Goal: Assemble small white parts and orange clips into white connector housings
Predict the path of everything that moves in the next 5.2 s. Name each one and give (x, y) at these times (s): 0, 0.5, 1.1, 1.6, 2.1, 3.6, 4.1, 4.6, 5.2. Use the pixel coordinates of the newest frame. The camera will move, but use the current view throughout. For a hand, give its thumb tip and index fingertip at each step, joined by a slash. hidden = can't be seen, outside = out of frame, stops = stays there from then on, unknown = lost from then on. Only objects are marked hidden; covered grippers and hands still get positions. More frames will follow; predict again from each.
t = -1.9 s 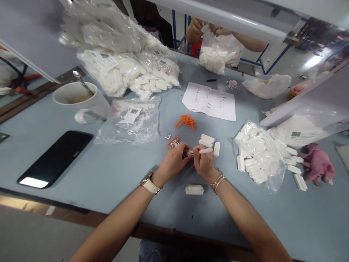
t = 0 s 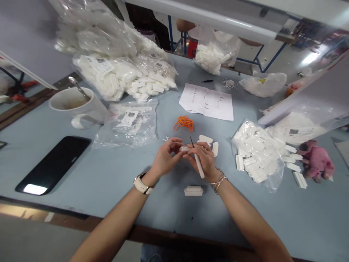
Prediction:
white-handled pick tool: (197, 162) (206, 156) stops
orange clip: (171, 143) (172, 143) (176, 138) (187, 145) (189, 145) (185, 147) (185, 151) (186, 147) (186, 145)
left hand: (186, 151)/(182, 143) (168, 141)/(167, 144) (172, 141)/(171, 143) (180, 148)/(182, 147) (183, 146)/(182, 143) (181, 145)/(182, 142) (179, 147)/(181, 145) stops
right hand: (189, 153)/(189, 155) (191, 148)/(199, 149) stops

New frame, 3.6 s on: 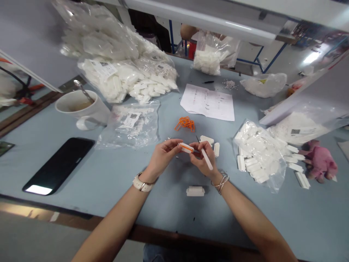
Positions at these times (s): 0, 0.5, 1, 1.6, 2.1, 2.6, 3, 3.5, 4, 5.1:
white-handled pick tool: (206, 156) (207, 157) (210, 155) (208, 156) (209, 157) (207, 159) (208, 160) (207, 159) (229, 143) (213, 153)
white connector housing: (186, 148) (186, 149) (187, 149) (187, 147) (188, 148) (187, 153) (187, 154) (187, 152) (221, 132) (224, 136)
orange clip: (187, 148) (186, 151) (188, 148) (187, 145) (189, 147) (188, 148) (187, 149) (187, 151) (221, 131) (224, 136)
white perforated connector housing: (195, 191) (195, 191) (195, 191) (195, 191) (195, 191) (195, 191) (195, 191) (195, 191) (195, 191) (194, 169)
white perforated connector housing: (207, 139) (207, 139) (207, 139) (207, 139) (207, 139) (207, 139) (207, 139) (207, 139) (207, 139) (199, 145)
white perforated connector housing: hidden hidden hidden hidden hidden hidden hidden hidden (205, 144) (200, 150)
left hand: (183, 146)/(183, 142) (181, 148)/(182, 145) (185, 149)/(185, 144) (183, 149)/(183, 143) (184, 149)/(184, 146) (185, 154)/(190, 151) (187, 154)/(189, 151) (186, 150)/(185, 148) (186, 149)/(185, 147) (189, 170)/(194, 171)
right hand: (190, 154)/(199, 150) (192, 153)/(200, 151) (195, 150)/(202, 150) (191, 154)/(202, 150) (194, 152)/(202, 150) (190, 154)/(200, 154) (190, 155)/(200, 154) (189, 157)/(198, 154) (220, 136)/(224, 137) (199, 154)/(206, 151)

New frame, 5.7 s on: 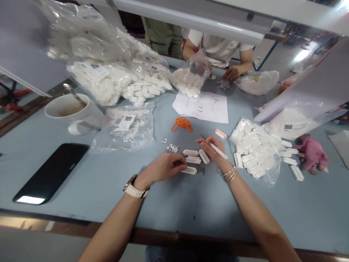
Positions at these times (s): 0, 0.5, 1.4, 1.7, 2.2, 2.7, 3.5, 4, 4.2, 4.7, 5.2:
white-handled pick tool: (216, 149) (220, 159) (232, 161) stops
white perforated connector housing: (193, 160) (193, 160) (196, 164) (195, 164) (196, 166) (196, 166) (196, 166) (196, 166) (196, 166) (198, 168) (198, 177)
white perforated connector housing: (204, 156) (204, 157) (202, 154) (203, 154) (205, 157) (205, 157) (205, 157) (205, 157) (205, 157) (205, 157) (201, 169)
bunch of white connector housings: (290, 157) (290, 157) (290, 157) (290, 157) (290, 157) (289, 162) (287, 167) (287, 179) (282, 175) (265, 209) (221, 177)
left hand: (186, 165)/(183, 167) (189, 159)/(195, 154) (191, 161)/(195, 156) (194, 166)/(197, 155) (194, 166)/(198, 154) (193, 165)/(197, 154) (192, 164)/(196, 154) (193, 166)/(197, 154) (192, 165)/(195, 154) (199, 176)/(204, 160) (197, 180)/(203, 172)
right hand: (201, 143)/(208, 146) (220, 152)/(215, 154) (200, 163)/(201, 164) (198, 164)/(199, 165) (296, 144)/(292, 139) unknown

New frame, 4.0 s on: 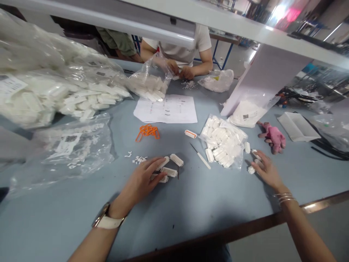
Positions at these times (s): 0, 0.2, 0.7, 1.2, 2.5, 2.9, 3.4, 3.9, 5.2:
white perforated connector housing: (163, 178) (163, 178) (164, 178) hidden hidden hidden (142, 230) stops
white perforated connector housing: (163, 162) (163, 162) (165, 161) hidden hidden hidden (172, 192) stops
white perforated connector housing: (170, 172) (170, 172) (172, 172) (173, 183) hidden hidden (173, 208) stops
white perforated connector housing: (177, 159) (177, 159) (177, 159) (174, 173) (188, 199) (188, 200) (185, 196) stops
bunch of white connector housings: (252, 160) (249, 158) (238, 192) (195, 176) (168, 155) stops
pink work glove: (274, 137) (274, 137) (274, 137) (274, 137) hidden (263, 140) (265, 148) stops
left hand: (165, 172)/(168, 159) (164, 172)/(166, 159) (174, 180)/(176, 163) (173, 186)/(177, 176) (187, 206)/(189, 196) (189, 210)/(190, 197) (161, 176)/(167, 182) (152, 168)/(159, 180) (134, 150)/(135, 147)
right hand: (251, 162)/(252, 153) (243, 157)/(245, 145) (236, 193)/(234, 184) (189, 185)/(187, 174) unknown

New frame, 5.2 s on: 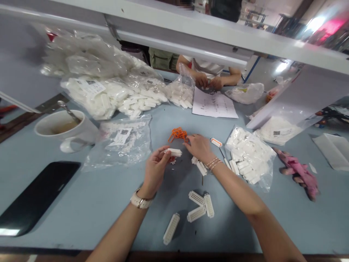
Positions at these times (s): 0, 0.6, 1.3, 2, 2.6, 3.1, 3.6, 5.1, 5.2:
white connector housing: (173, 152) (183, 156) (183, 156) (183, 157) (184, 158) (183, 159) (183, 162) stops
orange clip: (185, 138) (185, 151) (185, 156) (184, 156) (184, 158) (183, 158) (183, 161) stops
left hand: (172, 151)/(170, 148) (180, 157)/(178, 152) (180, 160)/(179, 154) (178, 158)/(179, 156) (179, 160)/(179, 158) (177, 158)/(176, 157) (177, 160)/(175, 161) (179, 164)/(181, 157) (180, 163)/(182, 156)
right hand: (185, 144)/(187, 142) (190, 153)/(189, 151) (188, 159)/(187, 155) (185, 160)/(185, 158) (188, 156)/(188, 158) (186, 161)/(186, 159) (188, 161)/(186, 160) (187, 164)/(185, 161) (186, 165)/(185, 161)

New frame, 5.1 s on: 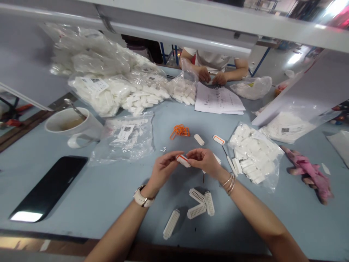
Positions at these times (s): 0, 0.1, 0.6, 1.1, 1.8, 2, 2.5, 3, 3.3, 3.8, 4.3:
white connector housing: (183, 161) (183, 161) (188, 166) (184, 163) (183, 160) (183, 157) (217, 139) (221, 132) stops
orange clip: (184, 158) (184, 158) (187, 161) (185, 161) (183, 159) (183, 157) (205, 142) (221, 132) stops
white connector housing: (199, 140) (199, 140) (199, 140) (199, 140) (199, 140) (199, 140) (199, 140) (199, 140) (200, 140) (186, 157) (185, 156)
left hand: (180, 161)/(182, 153) (181, 160)/(183, 153) (185, 163)/(189, 158) (181, 159)/(182, 156) (188, 166)/(180, 155) (185, 160)/(179, 155) (185, 159)/(183, 156) (187, 161)/(185, 158) (188, 162)/(185, 159) (187, 160)/(184, 152) (186, 160)/(182, 154)
right hand: (187, 161)/(186, 158) (187, 163)/(186, 158) (187, 161)/(186, 160) (186, 169)/(185, 158) (187, 167)/(186, 158) (184, 167)/(183, 159) (220, 141)/(218, 139) (221, 134)/(220, 130) (200, 142)/(203, 142) (192, 154)/(191, 159) (188, 133)/(190, 139)

